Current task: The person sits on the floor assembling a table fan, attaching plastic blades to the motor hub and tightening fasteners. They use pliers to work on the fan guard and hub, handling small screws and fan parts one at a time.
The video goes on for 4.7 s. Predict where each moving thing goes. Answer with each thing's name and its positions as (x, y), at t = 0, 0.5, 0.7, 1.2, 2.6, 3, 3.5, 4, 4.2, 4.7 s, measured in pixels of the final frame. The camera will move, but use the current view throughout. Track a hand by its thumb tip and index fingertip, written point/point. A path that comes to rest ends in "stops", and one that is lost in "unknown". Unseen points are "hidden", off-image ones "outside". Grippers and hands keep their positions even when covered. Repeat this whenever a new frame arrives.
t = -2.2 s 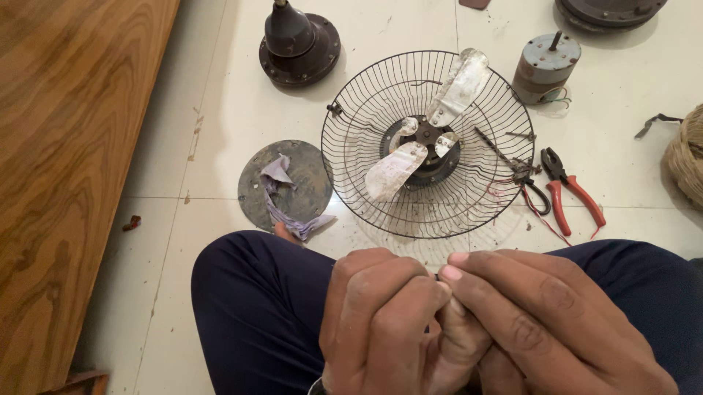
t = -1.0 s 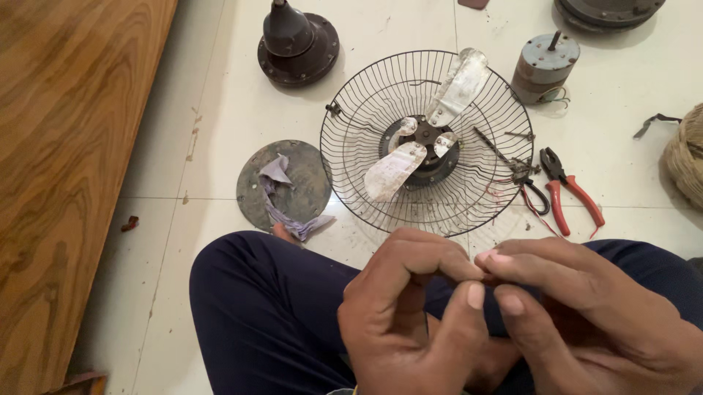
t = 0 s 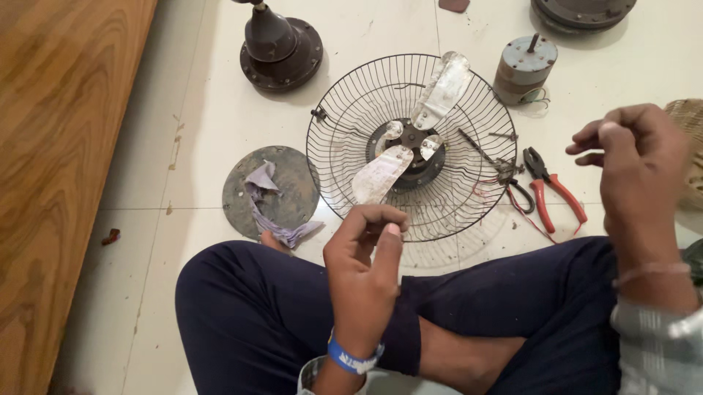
red-handled pliers: (545, 184) (545, 184) (545, 184) (545, 184) (554, 169) (612, 125) (481, 153) (450, 170) (448, 174) (446, 175)
left hand: (397, 226)/(404, 219) (386, 225)/(391, 220) (391, 230)/(394, 226) (406, 241)/(407, 236) (396, 228)/(392, 219) (410, 227)/(400, 216) (415, 229)/(402, 212) (422, 226)/(410, 211) (425, 222)/(415, 205) (429, 216)/(416, 204)
right hand: (609, 131)/(599, 133) (562, 168)/(566, 159) (559, 152)/(563, 166) (555, 155)/(556, 158) (559, 182)/(575, 189) (595, 168)/(576, 142) (524, 171)/(509, 133) (489, 168)/(495, 162) (485, 172)/(496, 167) (481, 175)/(491, 171)

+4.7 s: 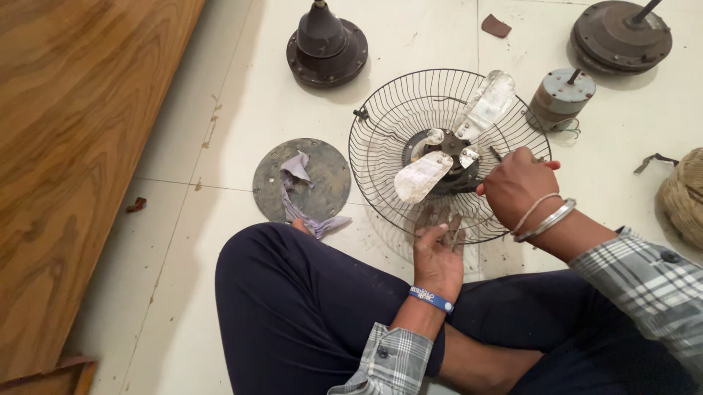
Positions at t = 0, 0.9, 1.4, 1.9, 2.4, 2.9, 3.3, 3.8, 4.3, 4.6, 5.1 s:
red-handled pliers: (479, 188) (482, 190) (500, 185) (499, 204) (493, 204) (494, 188) (489, 188) (485, 194) (481, 197) (480, 195) (482, 191)
right hand: (500, 194)/(510, 192) (482, 193)/(508, 187) (515, 187)/(516, 171) (500, 204)/(516, 207) (504, 209)/(515, 209) (514, 194)/(520, 184) (509, 200)/(518, 182) (488, 200)/(514, 190) (480, 202)/(506, 188) (477, 201)/(503, 192) (479, 194)/(502, 184)

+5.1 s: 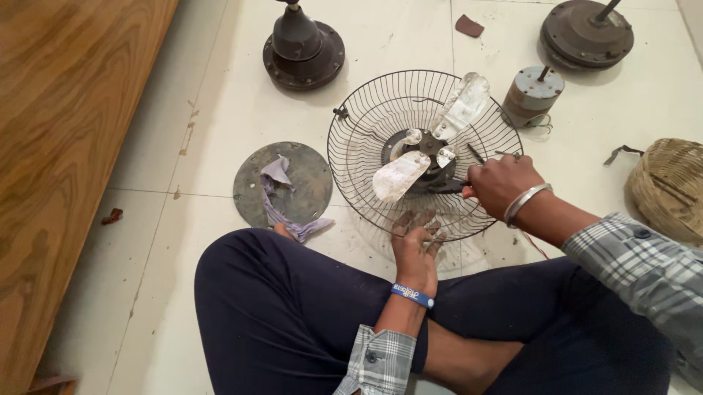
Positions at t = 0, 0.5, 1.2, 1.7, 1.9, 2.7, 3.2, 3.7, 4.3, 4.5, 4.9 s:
red-handled pliers: (464, 188) (468, 180) (468, 188) (451, 196) (448, 194) (450, 194) (447, 197) (445, 194) stops
right hand: (461, 191)/(482, 180) (470, 184)/(478, 164) (469, 190)/(490, 178) (470, 219)/(474, 196) (466, 222)/(469, 192) (472, 214)/(473, 191) (461, 219)/(475, 179) (462, 227)/(465, 187) (465, 227)/(465, 190) (451, 212)/(462, 195) (450, 207)/(460, 196)

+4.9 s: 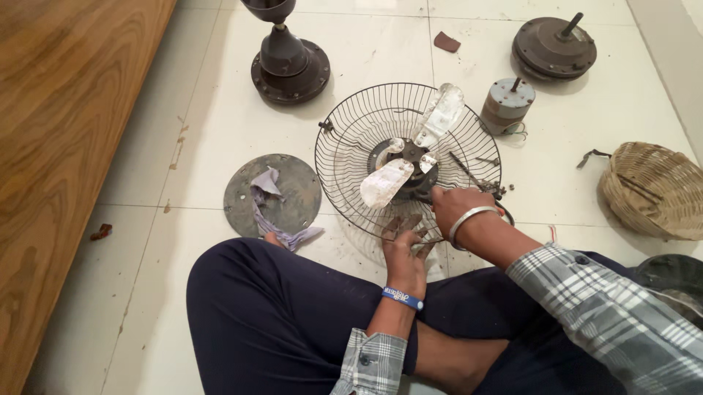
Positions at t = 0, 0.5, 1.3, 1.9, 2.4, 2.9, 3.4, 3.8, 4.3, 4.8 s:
red-handled pliers: (429, 199) (433, 198) (440, 189) (437, 183) (440, 186) (439, 194) stops
right hand: (437, 213)/(446, 202) (446, 210)/(449, 198) (452, 198)/(448, 183) (451, 184)/(437, 173) (455, 187)/(443, 173) (457, 206)/(456, 190) (458, 214)/(454, 201) (456, 214)/(452, 197) (451, 213)/(456, 193) (456, 215)/(454, 199)

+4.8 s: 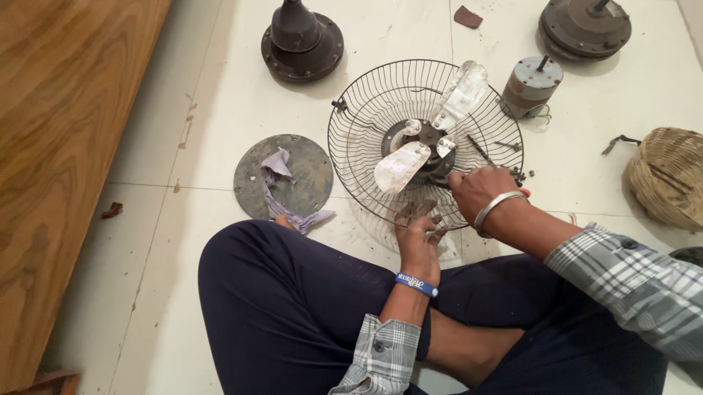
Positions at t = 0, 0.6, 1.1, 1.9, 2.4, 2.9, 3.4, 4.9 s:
red-handled pliers: (449, 183) (455, 177) (457, 173) (464, 187) stops
right hand: (470, 201)/(468, 185) (473, 177)/(472, 168) (476, 172)/(468, 162) (474, 202)/(485, 184) (464, 198)/(477, 191) (476, 197)/(487, 183) (483, 201)/(481, 169) (461, 188)/(485, 181)

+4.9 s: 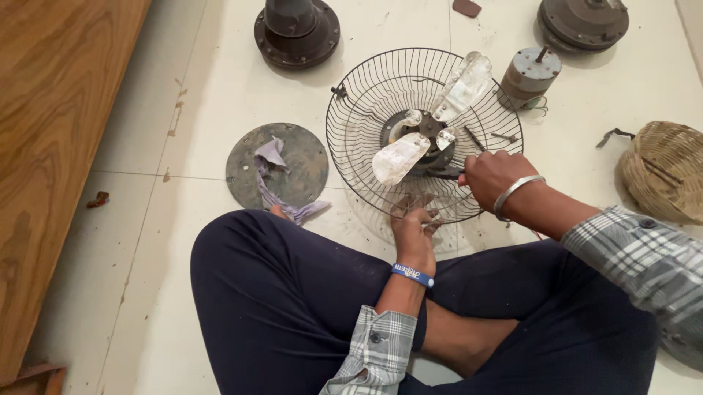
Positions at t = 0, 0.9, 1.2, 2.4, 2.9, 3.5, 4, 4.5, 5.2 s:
red-handled pliers: (459, 176) (473, 170) (476, 163) (464, 175) (461, 175) (460, 177) (464, 174) (473, 169) (479, 174)
right hand: (456, 180)/(480, 173) (487, 182)/(487, 178) (506, 182)/(498, 173) (467, 187)/(482, 182) (461, 185)/(484, 188) (460, 185)/(483, 179) (466, 182)/(484, 177) (494, 176)/(483, 164) (489, 177)/(493, 180)

